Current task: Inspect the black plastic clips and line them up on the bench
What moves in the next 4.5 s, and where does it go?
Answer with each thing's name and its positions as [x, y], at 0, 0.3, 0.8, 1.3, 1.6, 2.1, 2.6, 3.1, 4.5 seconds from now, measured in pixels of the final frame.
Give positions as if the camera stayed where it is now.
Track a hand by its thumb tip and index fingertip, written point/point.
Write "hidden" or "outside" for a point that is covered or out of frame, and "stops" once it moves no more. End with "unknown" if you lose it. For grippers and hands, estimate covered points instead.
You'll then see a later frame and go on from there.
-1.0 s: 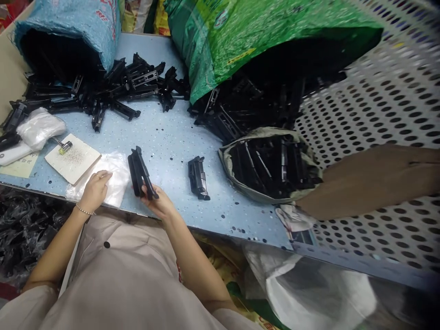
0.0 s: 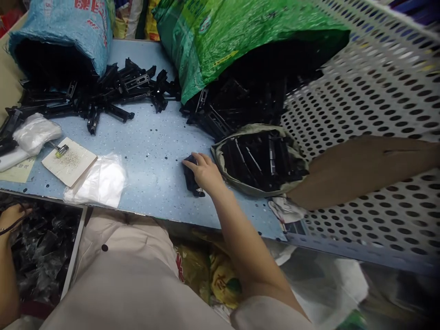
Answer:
pair of black plastic clips: [192, 177] [169, 181] [126, 170] [141, 189] [115, 191] hidden hidden hidden hidden
pair of black plastic clips: [119, 113] [119, 113] [119, 113] [119, 113] [119, 113] [119, 113] [113, 109] [119, 163] [146, 177]
right hand: [197, 169]/[184, 163] [183, 178]/[177, 175] [132, 180]/[126, 184] [140, 196]/[133, 201] [123, 198]/[123, 199] [106, 186]/[103, 184] [115, 121]/[111, 109] [130, 163]/[125, 170] [157, 143]/[156, 140]

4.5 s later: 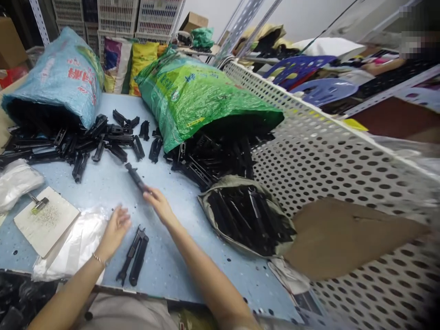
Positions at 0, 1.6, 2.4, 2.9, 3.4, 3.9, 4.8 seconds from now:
pair of black plastic clips: [137, 179] [148, 280] stops
pair of black plastic clips: hidden [103, 227] [117, 239] [192, 296] stops
pair of black plastic clips: [137, 148] [137, 148] [137, 148] [135, 171] [124, 246] [110, 225] [129, 234]
left hand: [128, 217]/[123, 205] [112, 206]/[101, 193] [116, 216]/[114, 216] [121, 216]/[120, 204] [131, 232]/[128, 213] [119, 217]/[108, 201] [136, 221]/[136, 221]
right hand: [142, 195]/[142, 190] [128, 223]/[124, 215] [125, 206]/[124, 209] [141, 182]/[137, 174] [133, 215]/[131, 213] [128, 224]/[129, 230] [148, 231]/[140, 220]

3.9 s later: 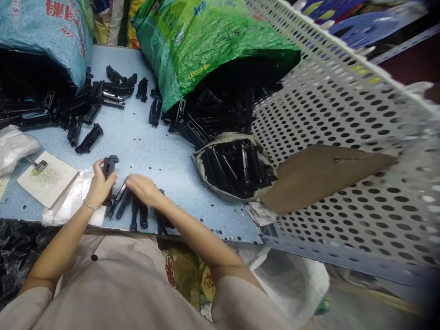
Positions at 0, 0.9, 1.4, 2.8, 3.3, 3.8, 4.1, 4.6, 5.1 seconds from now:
pair of black plastic clips: [108, 177] [125, 176] [111, 185] [138, 166] [124, 193] [140, 182] [116, 186] [97, 188] [84, 195]
small clear plastic bag: hidden hidden hidden hidden hidden hidden [94, 192] [85, 199] [81, 200]
left hand: [116, 173]/[105, 161] [132, 171]/[132, 174] [117, 178]/[118, 182] unknown
right hand: [125, 178]/[127, 184] [144, 179]/[136, 172] [118, 208]/[120, 206] [141, 180]/[136, 188] [150, 198]/[149, 180] [147, 194]/[141, 190] [121, 200]/[116, 197] [106, 193]/[101, 194] [103, 201]/[95, 199]

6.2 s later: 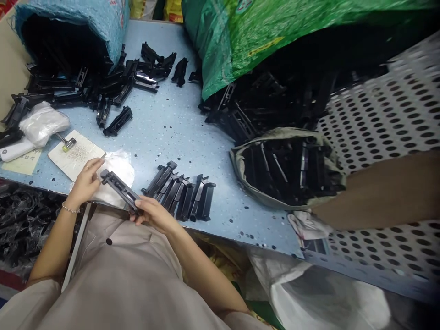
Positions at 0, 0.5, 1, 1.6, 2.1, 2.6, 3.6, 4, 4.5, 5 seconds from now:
pair of black plastic clips: [159, 181] [159, 181] [153, 180] [141, 172] [118, 171] [140, 179] hidden hidden hidden hidden
pair of black plastic clips: [171, 193] [171, 193] [171, 193] [171, 193] [171, 193] [171, 193] [163, 195] [158, 189] [135, 179] [131, 183]
pair of black plastic clips: [122, 191] [108, 184] hidden hidden hidden hidden hidden hidden hidden hidden
left hand: [97, 179]/[107, 160] [111, 213]/[120, 206] [39, 205]/[34, 205] [119, 183]/[111, 182] [119, 185]/[109, 185] [102, 180]/[111, 169] unknown
right hand: [134, 201]/[127, 201] [124, 215]/[116, 192] [167, 170]/[157, 168] [145, 188]/[137, 184] [131, 185]/[126, 184] [146, 193]/[138, 190] [162, 197]/[164, 188] [162, 195]/[165, 184] [135, 186]/[130, 181] [135, 189]/[132, 188]

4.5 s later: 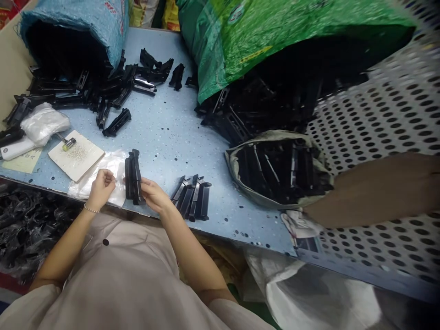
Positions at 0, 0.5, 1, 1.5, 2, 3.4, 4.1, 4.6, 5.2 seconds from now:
pair of black plastic clips: [133, 177] [130, 180] [126, 178] [133, 175] [123, 194] hidden hidden hidden hidden
pair of black plastic clips: [183, 196] [183, 196] [183, 196] [183, 196] [183, 196] [174, 193] [142, 189] [79, 213] hidden
pair of black plastic clips: [200, 198] [200, 198] [200, 198] [200, 198] [200, 198] [200, 198] [200, 198] [200, 198] [185, 194]
left hand: [117, 182]/[114, 177] [119, 181]/[112, 182] [114, 181]/[104, 180] [109, 180]/[100, 180] [106, 180]/[111, 165] [123, 179]/[122, 181] [105, 180]/[112, 166] [86, 232]/[93, 224] [115, 195]/[112, 193]
right hand: [133, 184]/[128, 180] [133, 187]/[130, 186] [130, 185]/[124, 183] [131, 182]/[130, 182] [129, 202]/[125, 203] [175, 200]/[174, 193] [140, 198]/[133, 197] [129, 206]/[122, 197] [185, 200]/[182, 200]

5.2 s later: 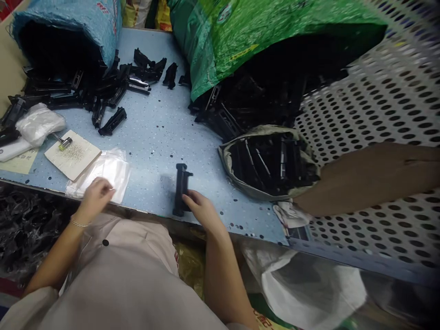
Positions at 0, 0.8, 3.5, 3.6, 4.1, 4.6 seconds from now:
pair of black plastic clips: [181, 190] [139, 174] hidden hidden hidden hidden
pair of black plastic clips: hidden hidden [93, 93] [108, 99] [161, 123] [141, 185]
left hand: [113, 194]/[110, 192] [107, 178]/[104, 179] [101, 97]/[100, 105] [115, 102]/[114, 111] [158, 130]/[156, 135] [145, 169]/[149, 167]
right hand: [181, 196]/[179, 196] [138, 181]/[132, 179] unknown

